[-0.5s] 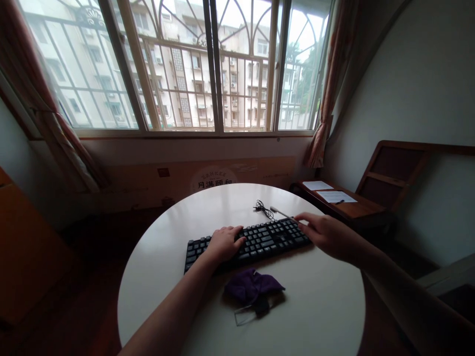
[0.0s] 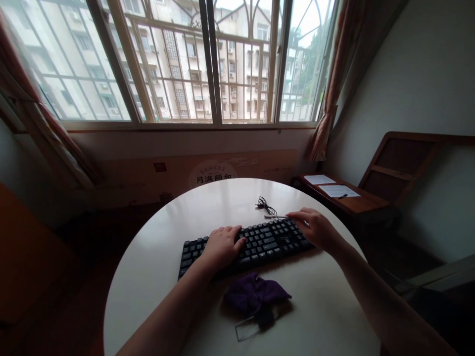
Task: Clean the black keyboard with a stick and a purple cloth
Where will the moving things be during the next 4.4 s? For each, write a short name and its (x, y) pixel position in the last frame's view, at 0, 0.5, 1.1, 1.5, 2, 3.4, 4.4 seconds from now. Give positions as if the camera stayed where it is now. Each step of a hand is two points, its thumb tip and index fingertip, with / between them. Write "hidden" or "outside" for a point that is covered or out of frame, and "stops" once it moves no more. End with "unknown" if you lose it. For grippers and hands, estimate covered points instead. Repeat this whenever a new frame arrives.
small toothbrush-like cleaning stick: (282, 218) (290, 236) (304, 234) (294, 235) (298, 233) (312, 223) (318, 246)
left hand: (245, 238)/(242, 228) (231, 233)/(228, 225) (231, 234)/(227, 227) stops
right hand: (295, 220)/(288, 217) (300, 232)/(297, 231) (312, 233)/(316, 237) (306, 233)/(308, 237) (306, 232)/(308, 237) (325, 239)/(319, 233) (324, 244)/(327, 254)

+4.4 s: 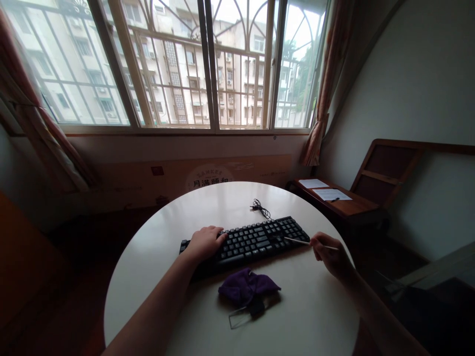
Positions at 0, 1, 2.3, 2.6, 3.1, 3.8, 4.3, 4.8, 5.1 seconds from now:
small toothbrush-like cleaning stick: (306, 243) (305, 244) (295, 245) (291, 251) (285, 250) (287, 253) (295, 223) (301, 224) (302, 226)
right hand: (311, 240)/(314, 250) (311, 238)/(310, 253) (301, 253)/(297, 255) (290, 255)/(293, 263) (284, 249)/(292, 261) (284, 254)/(292, 268) (294, 219)/(292, 226) (297, 221)/(297, 229) (296, 222)/(296, 231)

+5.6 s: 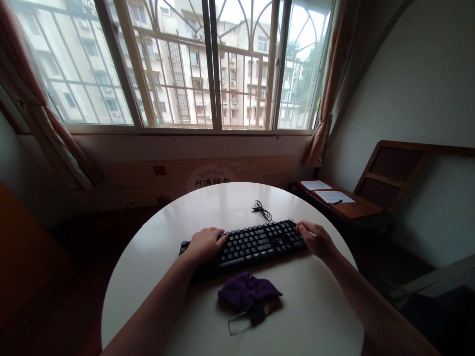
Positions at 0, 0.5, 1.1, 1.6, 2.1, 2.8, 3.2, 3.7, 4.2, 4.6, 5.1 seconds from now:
small toothbrush-like cleaning stick: (304, 228) (309, 227) (298, 227) (303, 227) (305, 223) (300, 219) (302, 221) (295, 218) (251, 194) (229, 192) (189, 226)
left hand: (227, 236)/(225, 234) (227, 236)/(225, 233) (227, 236)/(225, 234) (227, 236)/(225, 234) (227, 236)/(225, 234) (213, 237)/(211, 240) (207, 239)/(205, 242) (204, 236)/(199, 243) (205, 229)/(199, 241) (195, 226)/(190, 240) (158, 220)/(167, 228)
right hand: (299, 225)/(299, 234) (304, 222)/(304, 231) (298, 227)/(296, 235) (302, 224)/(300, 233) (304, 222)/(301, 229) (298, 226)/(293, 219) (304, 225)/(294, 219) (297, 226)/(293, 223) (259, 193)/(258, 192) (229, 181)/(228, 183) (183, 213)/(186, 218)

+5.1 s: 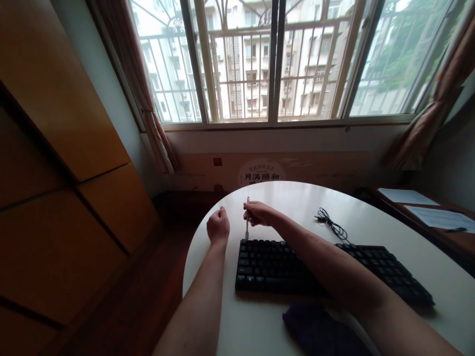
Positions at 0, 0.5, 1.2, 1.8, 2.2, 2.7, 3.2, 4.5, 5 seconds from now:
small toothbrush-like cleaning stick: (247, 219) (248, 221) (248, 221) (250, 217) (249, 217) (249, 216) (253, 202) (276, 220) (275, 219)
left hand: (222, 207)/(228, 215) (220, 206)/(227, 213) (220, 207)/(227, 215) (221, 207)/(228, 215) (222, 208)/(227, 217) (222, 208)/(227, 218) (223, 207)/(227, 218) (233, 208)/(233, 222) (232, 208)/(231, 221)
right hand: (243, 205)/(244, 209) (242, 222)/(245, 224) (243, 215)/(247, 218) (245, 211)/(248, 214) (244, 213)/(247, 215) (243, 211)/(246, 213) (250, 195)/(251, 198) (275, 224)/(270, 212) (275, 224)/(270, 212)

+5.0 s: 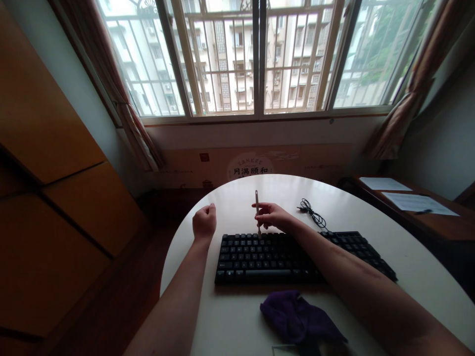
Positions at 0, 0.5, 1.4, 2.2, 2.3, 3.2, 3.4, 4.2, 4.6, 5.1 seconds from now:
small toothbrush-like cleaning stick: (258, 214) (258, 212) (281, 216) (286, 202) (284, 204) (309, 215) (308, 212) (308, 206) (311, 208) (311, 210)
left hand: (213, 205)/(212, 219) (213, 205)/(212, 219) (217, 205)/(216, 218) (217, 205)/(216, 218) (218, 205)/(216, 218) (218, 205)/(217, 219) (218, 205)/(217, 219) (219, 206)/(217, 220) (225, 208)/(221, 222) (244, 218)/(239, 226)
right hand: (256, 219)/(252, 207) (256, 217)/(252, 206) (281, 222)/(277, 213) (281, 209)/(283, 201) (282, 211)/(281, 203) (311, 222)/(305, 213) (310, 220)/(305, 211) (308, 214)/(306, 204) (312, 217)/(308, 208) (311, 212)/(309, 210)

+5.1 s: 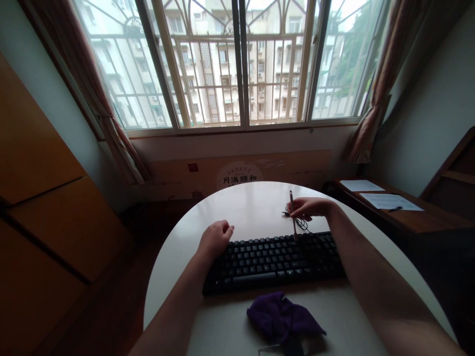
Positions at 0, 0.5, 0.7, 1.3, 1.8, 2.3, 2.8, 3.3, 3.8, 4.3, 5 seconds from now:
small toothbrush-like cleaning stick: (293, 215) (304, 217) (308, 233) (305, 242) (302, 214) (323, 189) (291, 245) outside outside outside outside
wire keycap puller with black handle: (283, 350) (283, 350) (283, 350) (283, 350) (283, 350) (283, 350) (283, 350) (283, 350) (283, 350) (283, 350) (293, 348)
left hand: (232, 227)/(227, 235) (242, 238)/(240, 240) (242, 238)/(241, 240) (243, 237)/(241, 240) (242, 237)/(242, 240) (244, 238)/(242, 241) (247, 238)/(247, 242) stops
right hand: (293, 216)/(292, 214) (296, 198)/(298, 208) (301, 213)/(303, 219) (297, 224)/(300, 227) (301, 200)/(304, 202) (329, 185)/(325, 186) (312, 242)/(301, 245) outside outside/(335, 355) outside/(289, 345) outside/(306, 338)

